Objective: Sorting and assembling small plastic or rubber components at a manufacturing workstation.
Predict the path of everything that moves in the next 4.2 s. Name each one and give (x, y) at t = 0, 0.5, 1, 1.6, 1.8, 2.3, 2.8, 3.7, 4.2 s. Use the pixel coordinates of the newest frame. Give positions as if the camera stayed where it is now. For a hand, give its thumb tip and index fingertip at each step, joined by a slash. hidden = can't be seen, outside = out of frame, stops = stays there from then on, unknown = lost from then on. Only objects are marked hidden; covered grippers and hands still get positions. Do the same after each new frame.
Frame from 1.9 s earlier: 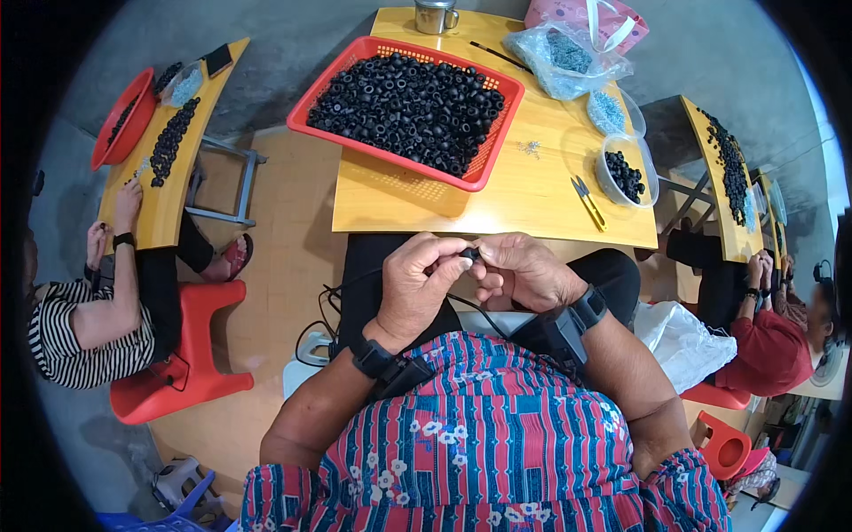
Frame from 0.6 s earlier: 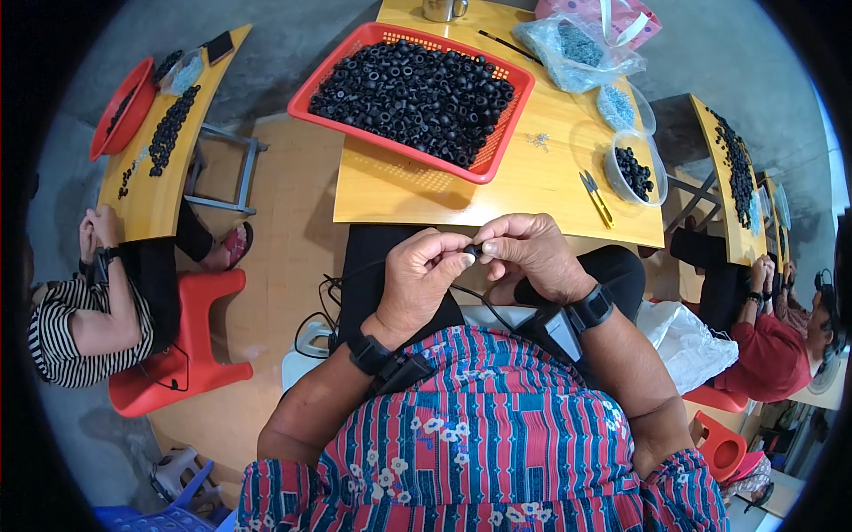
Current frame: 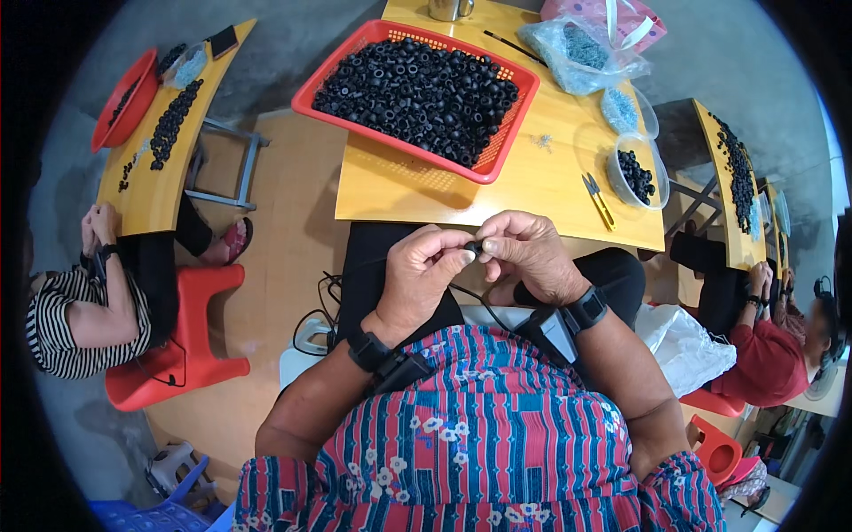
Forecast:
small black plastic assembly: (474, 247) (474, 248) (471, 249) (475, 255) (472, 254) (477, 246) (480, 255) (474, 255) (514, 233)
left hand: (467, 253)/(471, 240) (470, 256)/(468, 240) (470, 259)/(472, 237) (483, 268)/(483, 228) (480, 265)/(480, 229) (479, 262)/(484, 231) (473, 262)/(478, 243) (483, 268)/(482, 232) (467, 248)/(472, 217)
right hand: (487, 243)/(478, 236) (487, 244)/(468, 252) (480, 250)/(467, 257) (474, 269)/(470, 246) (471, 265)/(469, 244) (488, 244)/(479, 257) (491, 243)/(481, 268) (477, 266)/(469, 249) (534, 224)/(497, 239)

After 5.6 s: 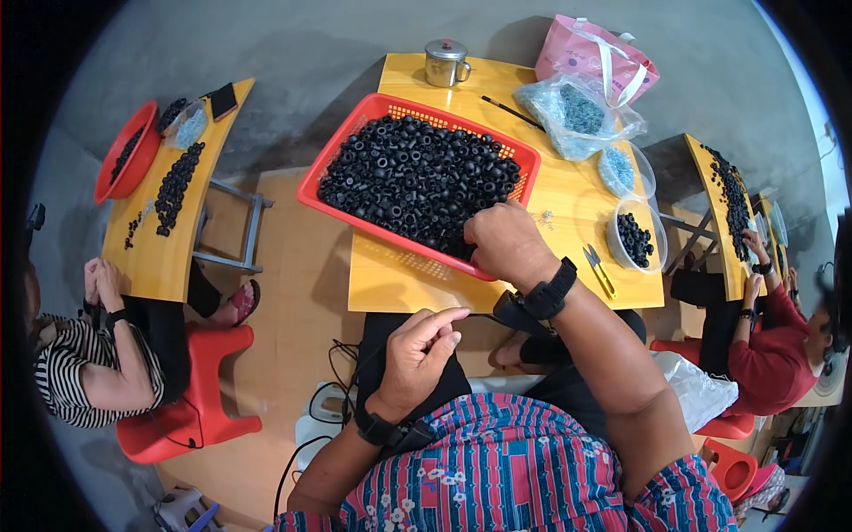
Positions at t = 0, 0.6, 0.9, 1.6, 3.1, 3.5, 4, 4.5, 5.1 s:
black round plastic cap: hidden (476, 246) (501, 319) (496, 357) (492, 336) (488, 326) (487, 327) (484, 328) (494, 348)
tiny pale blue insert: hidden hidden hidden hidden hidden (507, 301) (494, 325) hidden hidden
left hand: (454, 336)/(464, 313) (457, 339)/(464, 316) (474, 343)/(484, 325) (490, 357)/(500, 347) (485, 341)/(491, 331) (484, 332)/(489, 318) (487, 337)/(488, 321) (484, 334)/(487, 323) (490, 353)/(494, 340)
right hand: (486, 247)/(481, 243) (478, 259)/(482, 243) (502, 334)/(504, 313) (513, 363)/(513, 344) (536, 261)/(537, 257) (515, 301)/(513, 298) (498, 324)/(495, 313) (487, 322)/(486, 314) (496, 235)/(487, 229)

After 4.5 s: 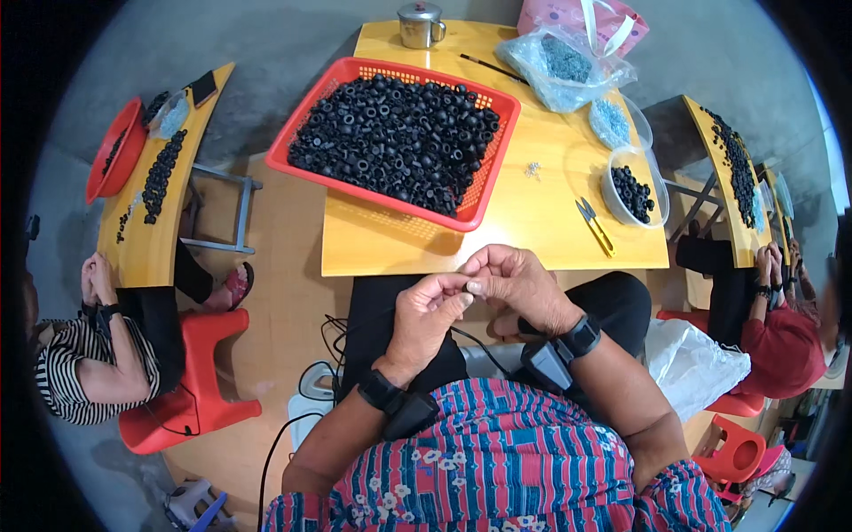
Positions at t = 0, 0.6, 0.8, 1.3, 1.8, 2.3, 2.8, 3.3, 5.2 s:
black round plastic cap: (467, 291) (480, 313) (478, 309) (481, 306) (484, 301) (482, 297) (470, 289) (453, 293) (483, 314)
small black plastic ring: hidden hidden hidden hidden hidden hidden hidden (480, 227) (495, 308)
left hand: (468, 298)/(471, 286) (475, 318)/(479, 305) (472, 316)/(480, 299) (475, 314)/(481, 297) (481, 311)/(485, 296) (478, 307)/(480, 294) (467, 298)/(469, 286) (450, 302)/(454, 285) (482, 327)/(482, 309)
right hand: (469, 283)/(469, 275) (474, 187)/(464, 181) (473, 198)/(472, 196) (457, 186)/(460, 189) (455, 191)/(456, 192) (461, 192)/(456, 184) (453, 190)/(455, 188) (488, 225)/(479, 221) (506, 308)/(496, 297)

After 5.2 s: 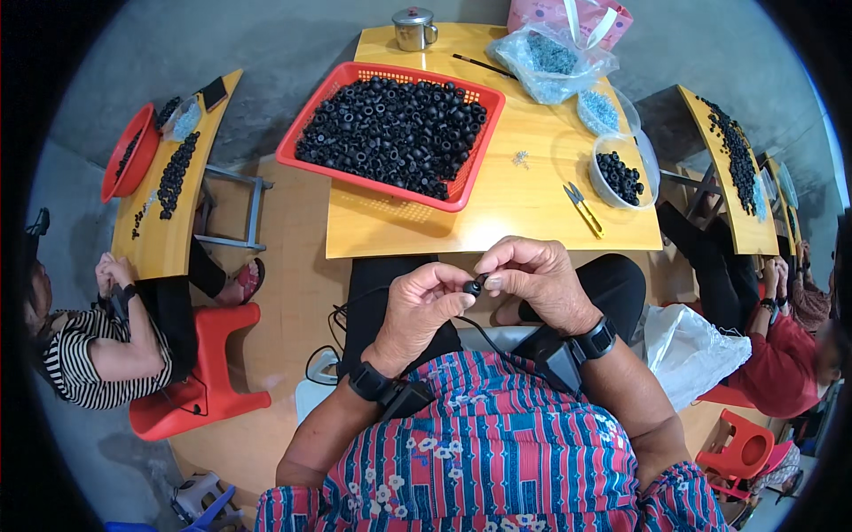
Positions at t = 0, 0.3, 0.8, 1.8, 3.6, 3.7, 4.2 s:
black round plastic cap: (471, 287) (472, 287) (475, 285) (466, 285) (476, 271) stops
left hand: (471, 299)/(471, 282) (472, 297)/(469, 283) (474, 297)/(471, 284) (465, 295)/(465, 283) (477, 282)/(477, 264) stops
right hand: (490, 279)/(481, 269) (492, 280)/(484, 269) (492, 286)/(483, 277) (482, 283)/(472, 277) (493, 265)/(476, 279) (487, 261)/(476, 280) (485, 272)/(475, 283)

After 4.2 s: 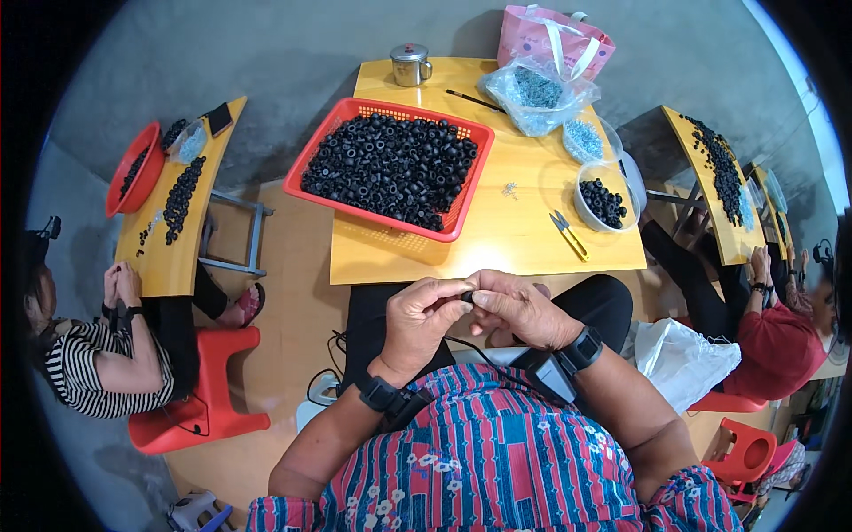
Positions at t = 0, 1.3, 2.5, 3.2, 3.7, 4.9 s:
left hand: (468, 305)/(469, 285) (478, 314)/(486, 293) (460, 296)/(463, 281) (456, 301)/(461, 286) (457, 290)/(464, 280) (459, 298)/(460, 282)
right hand: (477, 296)/(469, 307) (477, 316)/(474, 307) (476, 283)/(465, 293) (474, 290)/(468, 289) (475, 279)/(465, 274) (476, 288)/(471, 285)

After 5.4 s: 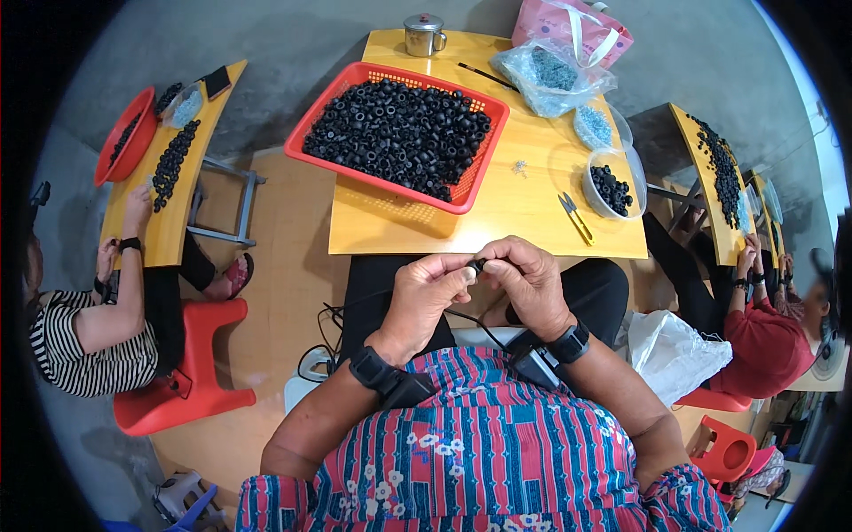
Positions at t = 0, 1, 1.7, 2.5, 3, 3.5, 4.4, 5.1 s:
black round plastic cap: (474, 266) (470, 265) (468, 265) (468, 266) (468, 266) (469, 271) (471, 279) (470, 284)
left hand: (467, 274)/(473, 263) (465, 274)/(468, 259) (467, 273)/(468, 257) (466, 274)/(467, 258) (463, 271)/(467, 257) (466, 277)/(471, 261) (479, 300)/(475, 254) (482, 297)/(476, 261)
right hand: (489, 265)/(482, 262) (484, 264)/(476, 256) (483, 265)/(476, 256) (482, 264)/(472, 257) (484, 262)/(470, 263) (487, 263)/(472, 283) (475, 293)/(469, 280) (471, 296)/(465, 277)

